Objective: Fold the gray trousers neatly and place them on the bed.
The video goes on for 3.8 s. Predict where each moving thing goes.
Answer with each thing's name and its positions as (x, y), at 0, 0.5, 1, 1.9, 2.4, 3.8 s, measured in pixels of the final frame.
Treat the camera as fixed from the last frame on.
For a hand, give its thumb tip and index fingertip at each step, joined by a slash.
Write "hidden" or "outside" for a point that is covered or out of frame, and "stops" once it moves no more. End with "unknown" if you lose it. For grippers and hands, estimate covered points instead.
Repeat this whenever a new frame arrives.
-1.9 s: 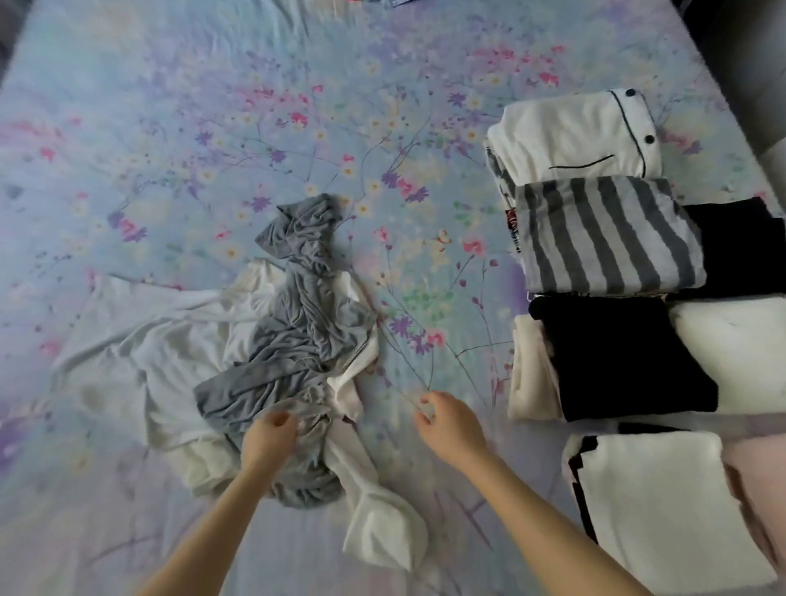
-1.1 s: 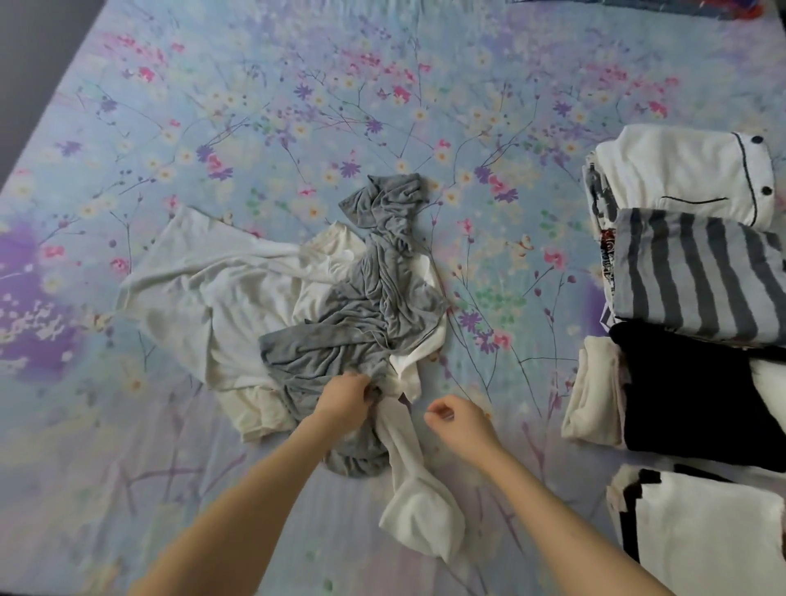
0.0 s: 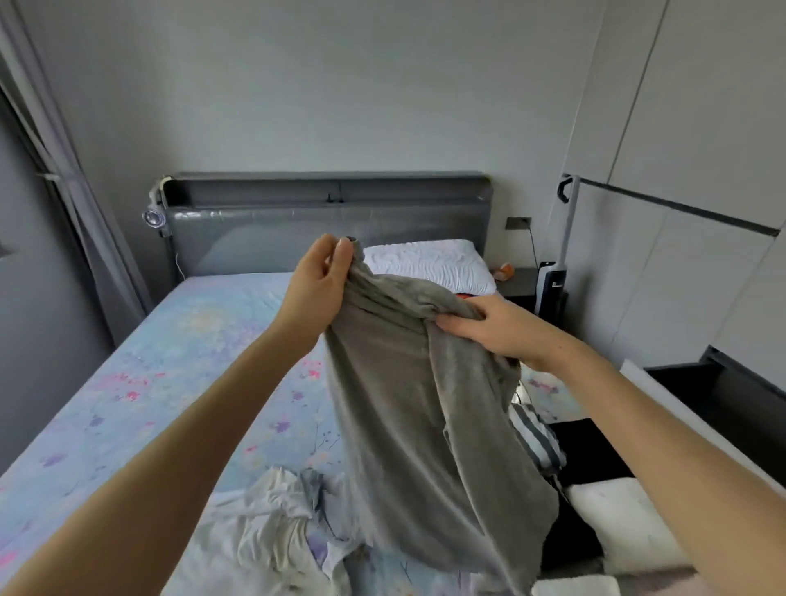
gray garment with black print: (430, 412) (416, 376) (403, 377) (397, 469) (466, 466) (371, 437)
left hand: (348, 238)/(344, 271) (395, 298)/(371, 306) (420, 249)/(433, 263) (372, 298)/(365, 299) (456, 373)/(440, 370) (290, 201)/(297, 247)
right hand: (433, 316)/(429, 327) (517, 261)/(505, 267) (471, 313)/(471, 316) (446, 425)/(456, 418) (445, 279)/(454, 278) (494, 375)/(498, 395)

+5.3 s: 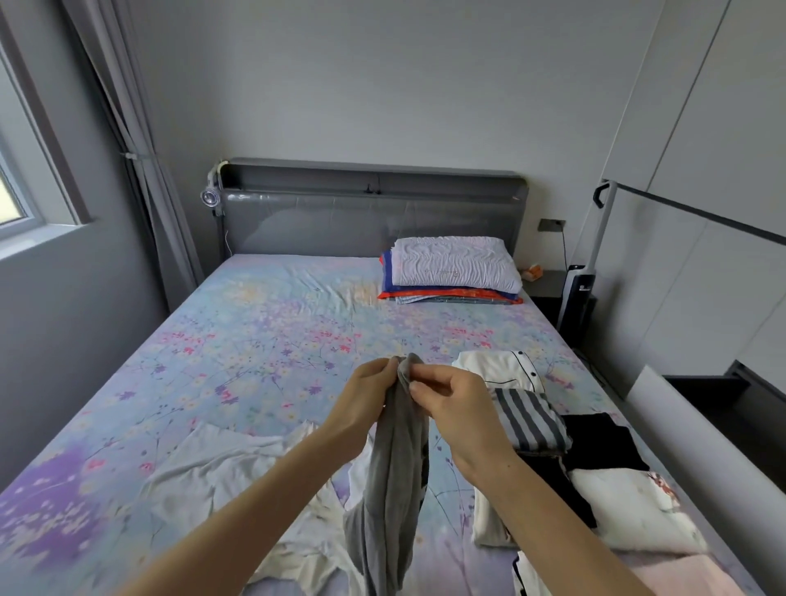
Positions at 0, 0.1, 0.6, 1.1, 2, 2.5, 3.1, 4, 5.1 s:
gray garment with black print: (393, 479) (393, 477) (399, 459) (421, 412) (471, 396) (477, 419) (431, 427) (401, 387) (393, 477)
left hand: (398, 357)/(422, 373) (406, 343)/(428, 367) (415, 345)/(426, 347) (404, 329)/(406, 327) (454, 420)/(448, 426) (405, 445)/(369, 448) (329, 393)/(318, 404) (314, 401)/(312, 397) (304, 477)/(299, 486)
right hand: (411, 380)/(399, 359) (413, 376)/(395, 360) (388, 365)/(391, 358) (424, 277)/(413, 281) (445, 259)/(452, 259) (506, 298)/(506, 293) (487, 365)/(494, 375) (416, 388)/(426, 400) (319, 472)/(319, 471)

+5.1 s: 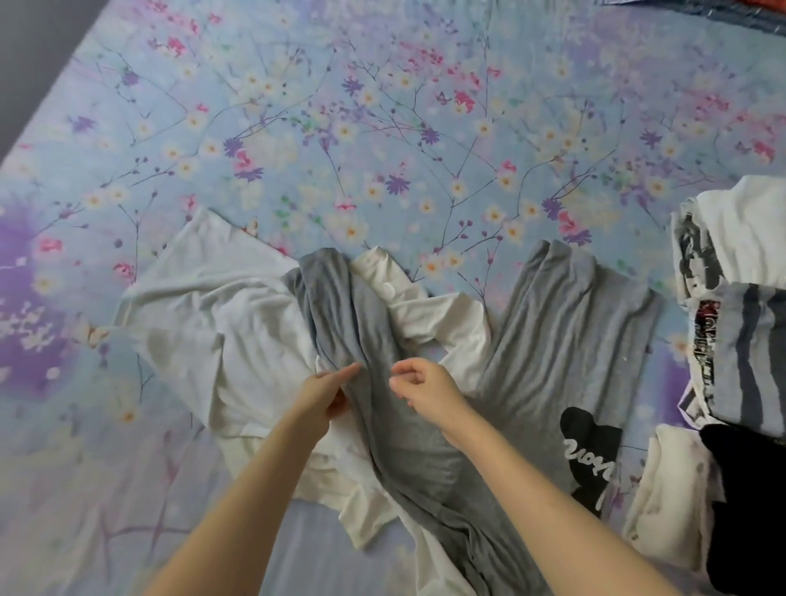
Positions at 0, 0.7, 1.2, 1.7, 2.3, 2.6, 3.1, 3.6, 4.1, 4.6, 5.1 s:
gray garment with black print: (522, 424) (522, 421) (531, 394) (523, 392) (517, 401) (512, 388) (530, 347) (534, 339) (522, 364) (536, 364) (767, 368)
left hand: (364, 368)/(354, 375) (322, 259)/(319, 245) (484, 185)/(496, 190) (503, 319)/(505, 321) (483, 458)/(507, 460) (475, 502)/(499, 472) (550, 353)/(532, 361) (484, 407)/(521, 386) (540, 312)/(525, 295) (583, 304)/(559, 304) outside
right hand: (390, 378)/(389, 368) (346, 313)/(364, 269) (560, 268)/(554, 246) (625, 308)/(618, 304) (595, 516)/(565, 500) (577, 541)/(550, 523) (620, 402)/(602, 422) (614, 455)/(597, 422) (641, 368)/(635, 372) (682, 376)/(698, 410) outside

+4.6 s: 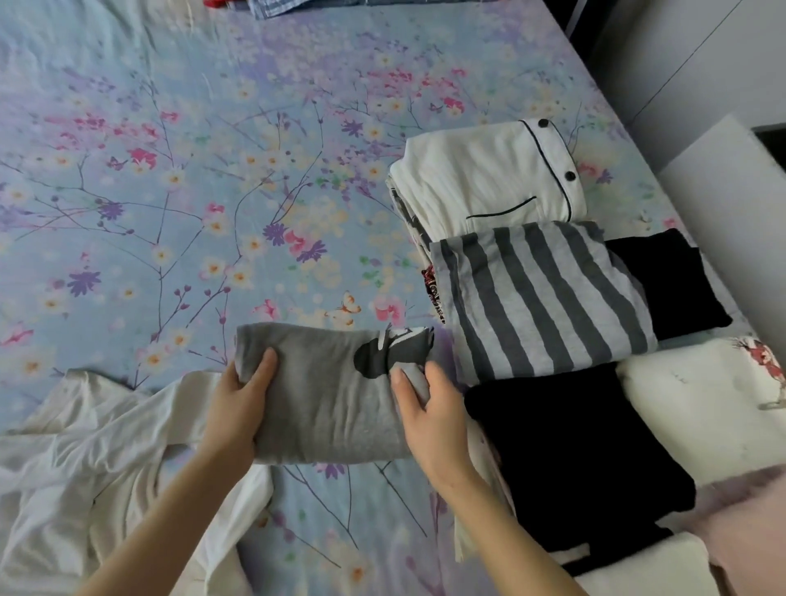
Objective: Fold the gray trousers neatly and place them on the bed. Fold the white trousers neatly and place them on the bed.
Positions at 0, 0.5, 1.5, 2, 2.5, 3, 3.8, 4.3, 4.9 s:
gray garment with black print: (334, 393) (523, 293) (544, 269) stops
white long-sleeved garment: (61, 492) (61, 492) (61, 492) outside outside hidden hidden hidden hidden
left hand: (275, 341)/(269, 346) (482, 252)/(472, 251) (126, 590)/(118, 574) outside outside unknown
right hand: (398, 367)/(418, 398) (656, 254)/(655, 275) (287, 487)/(295, 454) outside outside unknown

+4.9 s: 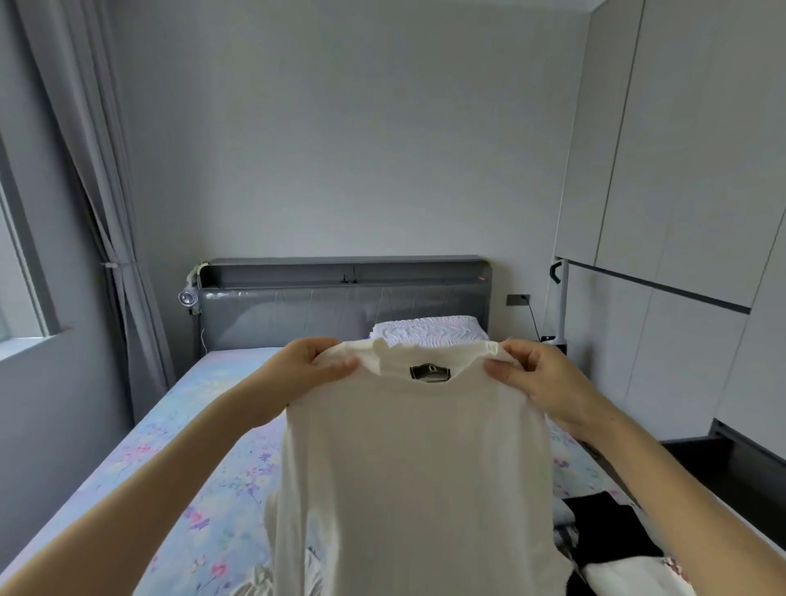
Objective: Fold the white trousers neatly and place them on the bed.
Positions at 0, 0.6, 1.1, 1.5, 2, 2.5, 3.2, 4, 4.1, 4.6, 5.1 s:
white long-sleeved garment: (424, 479) (427, 507) (411, 501) (373, 495) (419, 500) (407, 494) (413, 518) (487, 521) (487, 525) (469, 552) (417, 494)
left hand: (365, 351)/(354, 373) (362, 423)/(362, 427) (353, 384)/(361, 391) (407, 379)/(406, 383) (423, 395)/(417, 404) (420, 392)/(415, 397) (362, 560)/(348, 562) (382, 545)/(387, 538) (378, 565)/(379, 557) (293, 571)/(278, 578) (298, 463)/(286, 470)
right hand: (481, 364)/(478, 370) (522, 372)/(508, 369) (471, 372)/(480, 362) (426, 388)/(420, 368) (429, 386)/(425, 367) (425, 381)/(417, 366) (417, 347)/(402, 345) (491, 350)/(482, 354) (496, 355)/(493, 358) (524, 471)/(505, 450) (447, 392)/(442, 380)

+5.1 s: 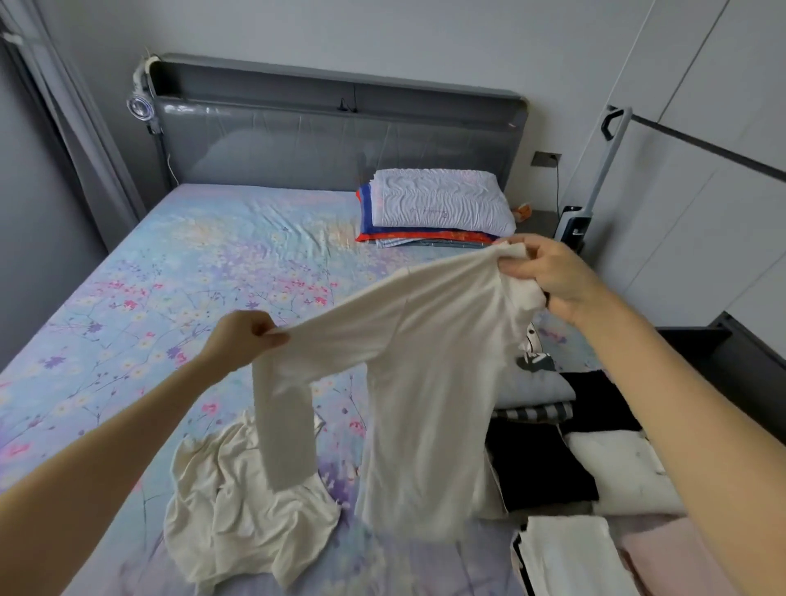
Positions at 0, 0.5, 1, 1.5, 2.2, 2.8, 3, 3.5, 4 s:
white long-sleeved garment: (430, 381) (386, 400) (382, 465) (372, 443) (343, 413) (387, 405) (395, 425) (399, 437) (401, 459)
left hand: (283, 334)/(267, 343) (264, 414)/(273, 406) (265, 500)/(266, 495) (285, 461)/(277, 471) (277, 369)/(278, 368) (354, 318)/(361, 315) (358, 362)/(366, 362) (389, 440)/(395, 441) (380, 504)/(392, 487)
right hand: (496, 268)/(493, 251) (435, 416)/(422, 407) (381, 488)/(373, 487) (317, 459)/(313, 453) (277, 405)/(289, 378) (388, 345)/(383, 336) (410, 350)/(407, 343) (425, 358)/(423, 353) (398, 395)/(393, 388)

